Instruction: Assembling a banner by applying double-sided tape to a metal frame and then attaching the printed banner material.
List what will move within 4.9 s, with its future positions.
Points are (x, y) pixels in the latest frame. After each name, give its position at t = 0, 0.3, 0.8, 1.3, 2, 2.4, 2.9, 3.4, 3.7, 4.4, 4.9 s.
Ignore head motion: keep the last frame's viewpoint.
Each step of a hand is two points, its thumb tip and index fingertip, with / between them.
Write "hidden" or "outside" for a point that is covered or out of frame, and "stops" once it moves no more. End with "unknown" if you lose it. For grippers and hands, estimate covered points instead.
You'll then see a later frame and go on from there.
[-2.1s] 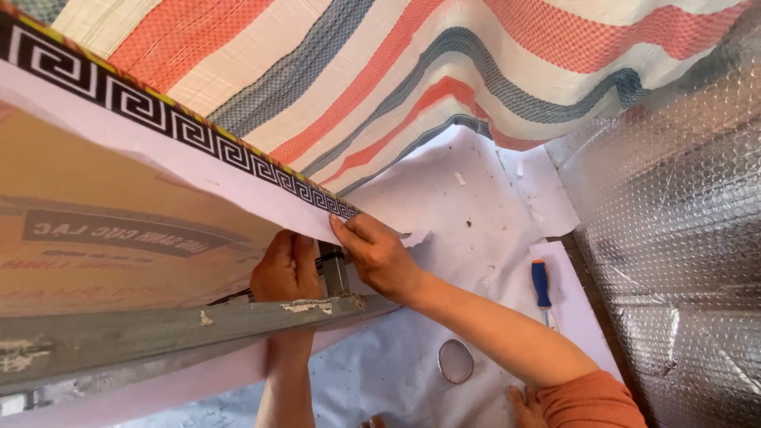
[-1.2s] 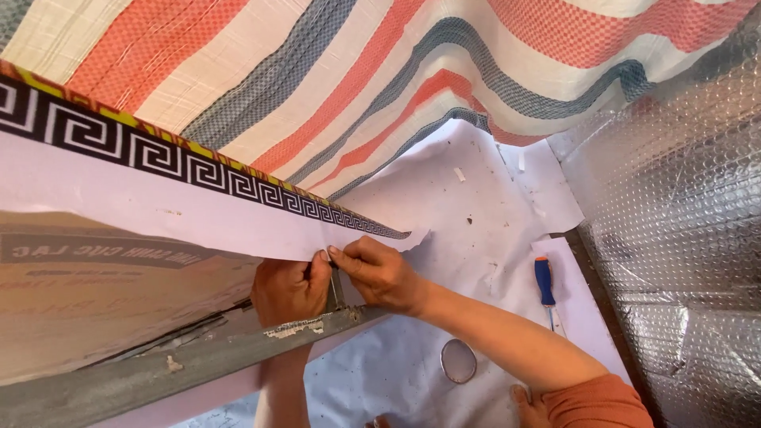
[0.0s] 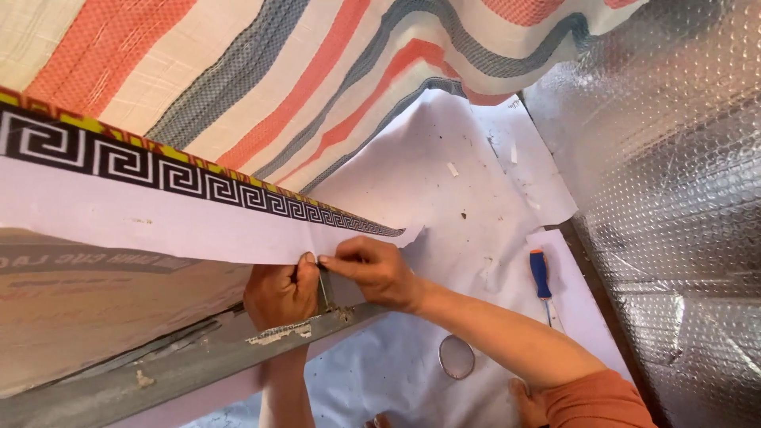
left hand: (312, 254)/(308, 272) (316, 256)/(313, 272) (313, 254)/(310, 272) (312, 255)/(313, 264) (311, 255)/(313, 263) (310, 253)/(310, 265) (310, 253)/(308, 263) (308, 256)/(308, 263) (309, 253)/(308, 261) (310, 249)/(288, 255) (319, 250)/(292, 261)
right hand: (348, 267)/(322, 264) (306, 233)/(297, 191) (303, 209)/(294, 205) (307, 253)/(300, 192) (323, 267)/(307, 216) (328, 250)/(307, 224) (327, 270)/(306, 231) (336, 269)/(315, 239) (346, 249)/(306, 220) (344, 283)/(304, 264) (310, 233)/(304, 183)

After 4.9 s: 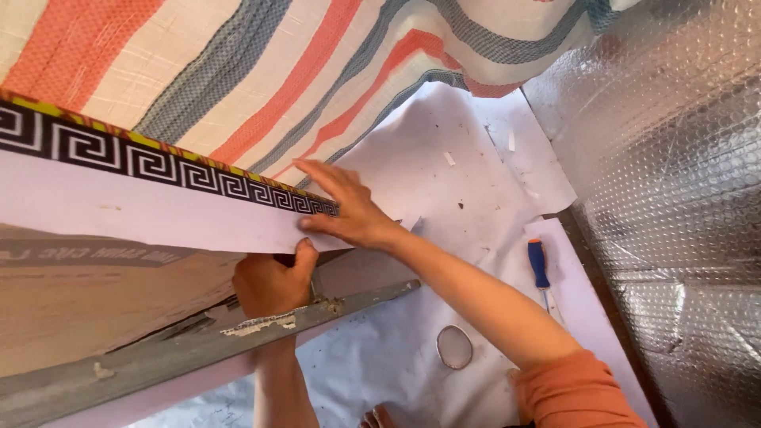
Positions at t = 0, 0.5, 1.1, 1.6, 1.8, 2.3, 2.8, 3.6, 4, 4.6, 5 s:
printed banner with black Greek-key border: (184, 196) (186, 200) (187, 207) (189, 208) (187, 210) (183, 209) (181, 208) (206, 208) (206, 209) (208, 204) (207, 190)
left hand: (312, 241)/(285, 253) (317, 244)/(296, 273) (315, 245)/(300, 263) (315, 246)/(300, 263) (315, 245)/(300, 266) (312, 252)/(295, 279) (315, 252)/(295, 260) (318, 249)/(290, 235) (298, 256)/(240, 230) (247, 271)/(234, 252) (257, 309)/(254, 266)
right hand: (303, 224)/(295, 174) (290, 185)/(290, 202) (290, 234)/(283, 202) (290, 226)/(284, 194) (295, 228)/(284, 191) (291, 214)/(283, 193) (285, 199)/(286, 201) (341, 239)/(334, 203) (325, 222)/(290, 196) (339, 271)/(304, 260) (355, 238)/(326, 239)

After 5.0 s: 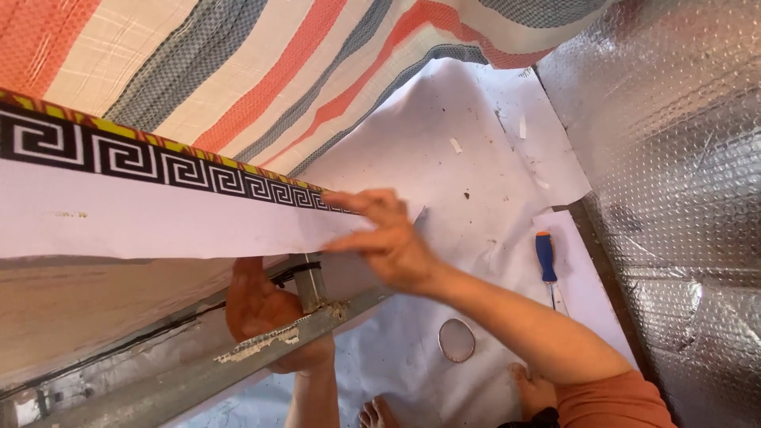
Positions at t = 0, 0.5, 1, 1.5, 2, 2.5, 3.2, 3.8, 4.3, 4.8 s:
printed banner with black Greek-key border: (190, 197) (201, 206) (210, 256) (231, 289) (237, 298) (233, 300) (236, 292) (226, 281) (194, 219) (205, 165)
left hand: (253, 329)/(247, 281) (314, 309)/(269, 296) (326, 355)/(336, 311) (386, 316)/(381, 296) (405, 304)/(396, 278) (426, 334)/(411, 306) (456, 313)/(456, 285) (431, 341)/(431, 318) (385, 346)/(389, 330) (398, 268)/(383, 252)
right hand: (356, 242)/(325, 246) (420, 237)/(403, 213) (418, 223)/(412, 215) (417, 220)/(394, 214) (399, 215)/(403, 212) (396, 215)/(395, 212) (424, 225)/(398, 212) (402, 233)/(393, 220) (417, 233)/(414, 229) (421, 229)/(423, 217)

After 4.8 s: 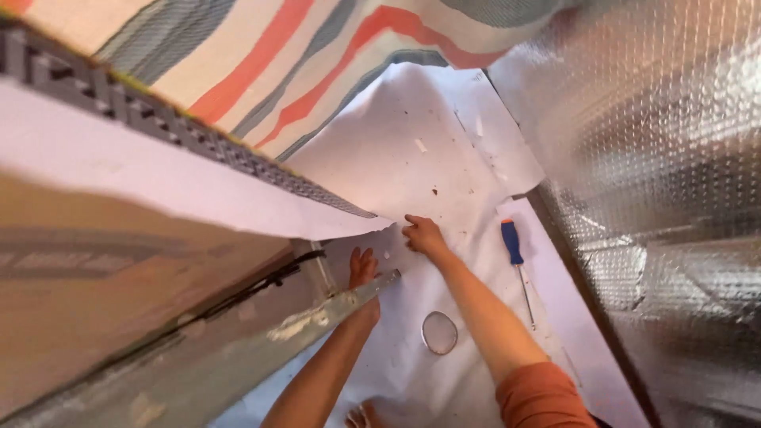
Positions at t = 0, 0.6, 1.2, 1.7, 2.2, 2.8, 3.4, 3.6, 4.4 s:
printed banner with black Greek-key border: (190, 172) (236, 234) (242, 237) (241, 244) (243, 249) (248, 250) (247, 245) (244, 246) (239, 230)
left hand: (387, 267)/(371, 253) (378, 237)/(384, 235) (369, 236)/(373, 223) (375, 228)/(375, 219) (370, 232)/(373, 228) (379, 222)/(380, 225) (363, 230)/(371, 220) (355, 228)/(365, 224) (396, 218)/(384, 233)
right hand: (406, 229)/(407, 218) (399, 227)/(387, 215) (400, 211)/(385, 209) (390, 202)/(382, 206) (384, 231)/(379, 228) (382, 231)/(380, 229) (389, 218)/(383, 202) (390, 220)/(380, 220) (386, 221)/(381, 227)

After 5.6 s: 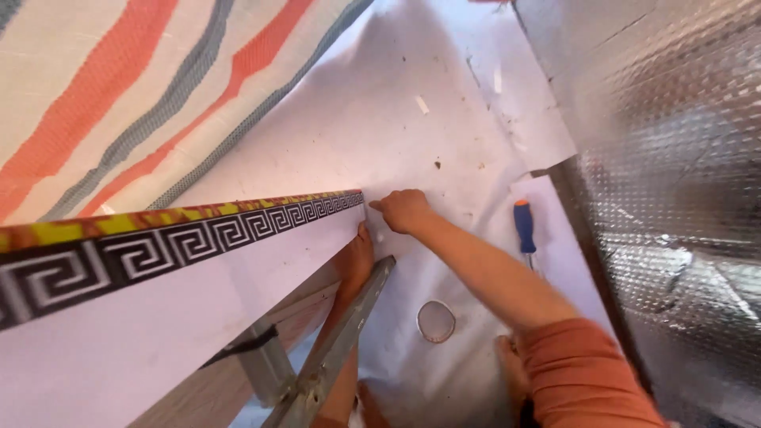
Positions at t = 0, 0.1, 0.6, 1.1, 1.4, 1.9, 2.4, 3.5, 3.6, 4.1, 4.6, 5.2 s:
printed banner with black Greek-key border: (190, 267) (185, 265) (174, 292) (170, 308) (159, 313) (153, 304) (156, 300) (190, 297) (192, 298) (175, 328) (150, 330) (126, 306)
left hand: (363, 219)/(362, 234) (361, 220)/(360, 236) (353, 222)/(356, 235) (347, 223)/(334, 230) (347, 222)/(335, 231) (350, 223)/(357, 228) (333, 218)/(329, 231) (330, 216)/(335, 225) (328, 215)/(334, 224) (339, 226)/(340, 225) (322, 223)/(325, 219) (334, 235)/(336, 231)
right hand: (392, 211)/(377, 203) (394, 206)/(374, 199) (372, 212)/(360, 187) (352, 200)/(357, 193) (353, 200)/(356, 195) (363, 210)/(346, 188) (336, 212)/(335, 197) (344, 203)/(345, 193) (351, 205)/(351, 193) (346, 193)/(349, 192) (353, 200)/(351, 197) (333, 213)/(331, 199)

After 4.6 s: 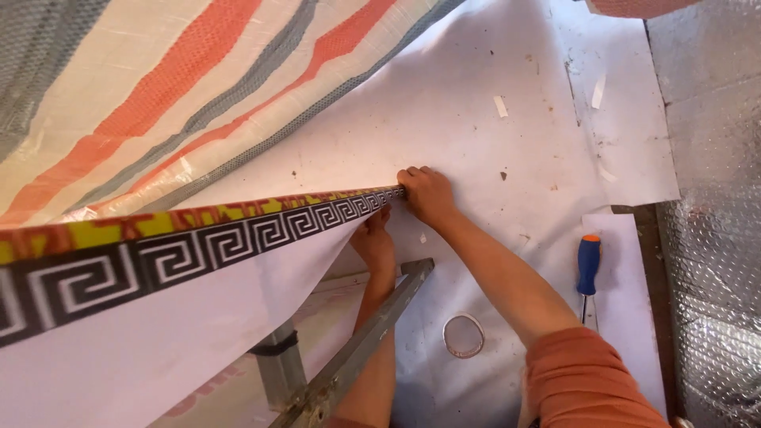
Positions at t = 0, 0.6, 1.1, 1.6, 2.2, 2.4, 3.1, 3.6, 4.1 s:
printed banner with black Greek-key border: (208, 273) (193, 247) (106, 231) outside (92, 197) (107, 197) (161, 194) (181, 192) (181, 192)
left hand: (373, 205)/(376, 200) (382, 219)/(384, 215) (382, 263)/(388, 246) (422, 359)/(392, 330) (368, 414)/(326, 412) (370, 397)/(334, 392) (391, 331)/(373, 305) (406, 312)/(400, 300) (441, 309)/(442, 305)
right hand: (406, 187)/(405, 184) (387, 196)/(388, 182) (351, 251)/(347, 200) (322, 283)/(293, 275) (335, 239)/(276, 211) (345, 262)/(280, 232) (436, 199)/(433, 195) (428, 236)/(431, 236) (494, 265)/(487, 248)

